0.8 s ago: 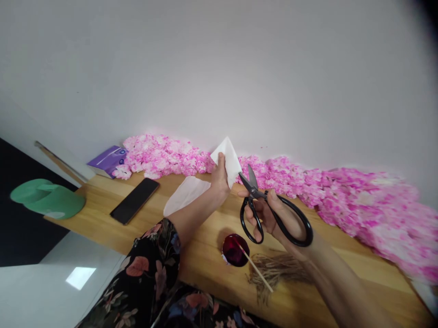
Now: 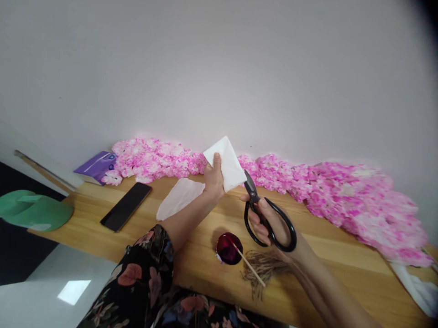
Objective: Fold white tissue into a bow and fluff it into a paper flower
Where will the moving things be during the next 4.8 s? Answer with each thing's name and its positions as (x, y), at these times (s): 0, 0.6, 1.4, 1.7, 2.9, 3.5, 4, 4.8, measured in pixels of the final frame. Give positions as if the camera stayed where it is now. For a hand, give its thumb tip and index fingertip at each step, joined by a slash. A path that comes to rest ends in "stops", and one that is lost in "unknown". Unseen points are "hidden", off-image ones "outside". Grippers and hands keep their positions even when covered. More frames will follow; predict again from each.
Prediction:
white folded tissue: (225, 164) (230, 166) (233, 167) (233, 168) (237, 171) (237, 171) (237, 173) (241, 176)
left hand: (217, 152)/(221, 155) (224, 155)/(227, 154) (226, 156)/(229, 155) (226, 157)/(229, 155) (231, 161)/(234, 159) (231, 161)/(232, 159) (232, 163)/(234, 161) (235, 166)/(237, 166)
right hand: (258, 199)/(242, 199) (264, 200)/(245, 199) (266, 198)/(248, 201) (268, 200)/(247, 201) (267, 203)/(248, 205) (269, 205)/(250, 207) (266, 204)/(262, 218) (274, 199)/(262, 215)

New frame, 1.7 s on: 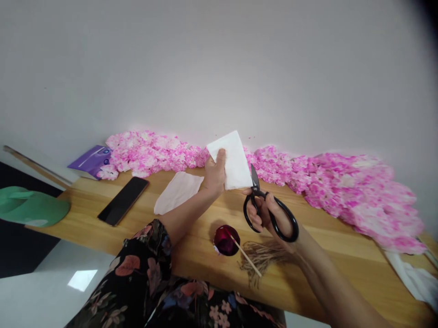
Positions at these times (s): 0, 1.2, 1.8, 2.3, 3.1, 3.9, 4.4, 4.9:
white folded tissue: (230, 160) (234, 164) (234, 163) (235, 166) (238, 169) (241, 172) (240, 173) (242, 176)
left hand: (223, 149)/(226, 147) (228, 153)/(231, 152) (228, 153)/(230, 151) (230, 155)/(231, 154) (233, 158)/(234, 158) (237, 160)/(238, 163) (236, 160)/(237, 162) (243, 164)/(242, 167)
right hand: (265, 192)/(244, 194) (264, 195)/(245, 198) (266, 198)/(248, 200) (263, 196)/(259, 210) (272, 191)/(259, 208) (275, 192)/(262, 208) (271, 192)/(263, 208) (271, 192)/(258, 204)

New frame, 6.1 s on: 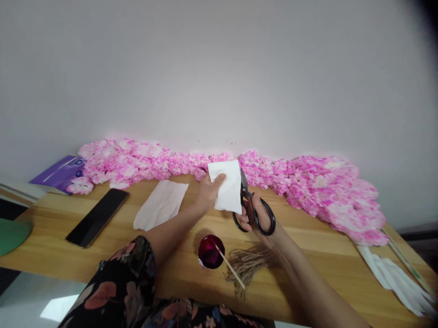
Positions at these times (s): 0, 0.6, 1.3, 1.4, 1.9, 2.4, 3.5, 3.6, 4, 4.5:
black scissors: (251, 206) (253, 206) (257, 208) (256, 209) (259, 206) (260, 206) (315, 238) (320, 236) stops
white folded tissue: (227, 185) (226, 186) (228, 189) (227, 190) (229, 191) (230, 193) (228, 189) (230, 190) (220, 196) (216, 196)
left hand: (227, 174)/(226, 175) (227, 174)/(225, 177) (230, 178)/(228, 178) (229, 178)/(228, 179) (231, 182)/(229, 179) (232, 183)/(231, 181) (230, 179)/(227, 178) (232, 179)/(229, 179) (224, 185)/(222, 182) (219, 185)/(217, 182)
right hand: (253, 192)/(241, 209) (256, 193)/(238, 200) (254, 194)/(240, 199) (258, 194)/(240, 199) (260, 192)/(242, 196) (264, 193)/(243, 198) (311, 231)/(302, 218) (304, 223)/(298, 210) (230, 198)/(223, 189) (227, 195)/(223, 190)

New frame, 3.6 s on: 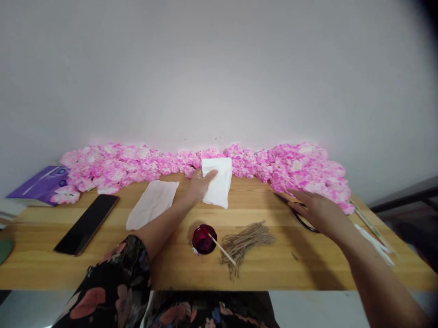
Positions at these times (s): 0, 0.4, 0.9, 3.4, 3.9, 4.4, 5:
white folded tissue: (217, 181) (209, 188) (205, 189) (234, 187) (225, 185) (218, 199) (228, 188)
white tissue piece: hidden hidden hidden (191, 192) (176, 193) stops
left hand: (218, 171)/(216, 172) (211, 177)/(210, 176) (207, 178)/(206, 177) (188, 201)/(188, 199) (213, 191)/(214, 164) (219, 183)/(215, 184) (212, 174)/(213, 176)
right hand: (285, 203)/(279, 193) (217, 188)/(211, 181) (215, 187)/(211, 183) (244, 183)/(243, 185) (233, 182)/(232, 182) (228, 182)/(226, 184) (237, 177)/(241, 185)

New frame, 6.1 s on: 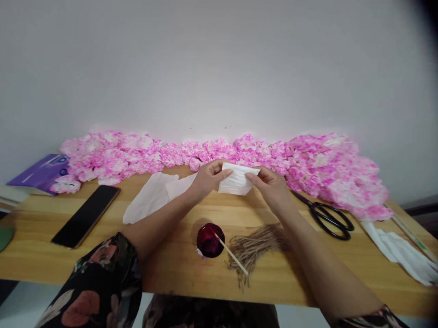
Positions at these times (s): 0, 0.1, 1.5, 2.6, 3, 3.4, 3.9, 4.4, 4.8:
white folded tissue: (237, 179) (239, 179) (229, 199) (237, 188) (234, 189) (233, 182) (236, 185) (236, 177) (242, 190)
left hand: (235, 171)/(232, 169) (232, 167)/(230, 169) (222, 180)/(232, 173) (227, 170)/(228, 172) (241, 170)/(239, 182) (238, 177)/(239, 180) (238, 181)/(236, 184) (237, 177)/(236, 182) (241, 192)/(240, 195)
right hand: (248, 173)/(246, 175) (252, 171)/(250, 176) (240, 182)/(241, 185) (247, 176)/(249, 178) (246, 182)/(240, 180) (244, 182)/(238, 175) (248, 179)/(242, 178) (245, 183)/(239, 179) (250, 181)/(242, 172)

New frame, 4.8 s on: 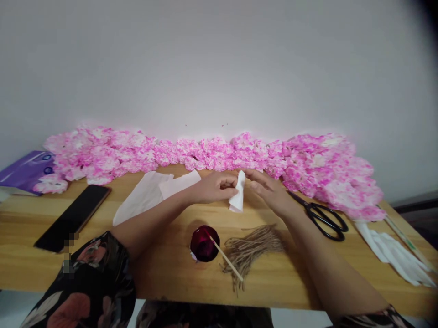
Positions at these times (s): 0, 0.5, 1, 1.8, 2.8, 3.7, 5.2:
white folded tissue: (238, 191) (246, 185) (232, 191) (227, 200) (224, 198) (227, 199) (229, 199)
left hand: (237, 194)/(236, 197) (237, 178)/(239, 163) (226, 170)/(232, 157) (224, 185)/(226, 168) (216, 178)/(216, 178) (219, 180)/(223, 177) (218, 179)/(223, 178)
right hand: (246, 183)/(238, 172) (254, 174)/(254, 176) (245, 178)/(245, 178) (235, 184)/(237, 184) (240, 180)/(240, 179) (238, 181)/(236, 179) (239, 181)/(235, 181)

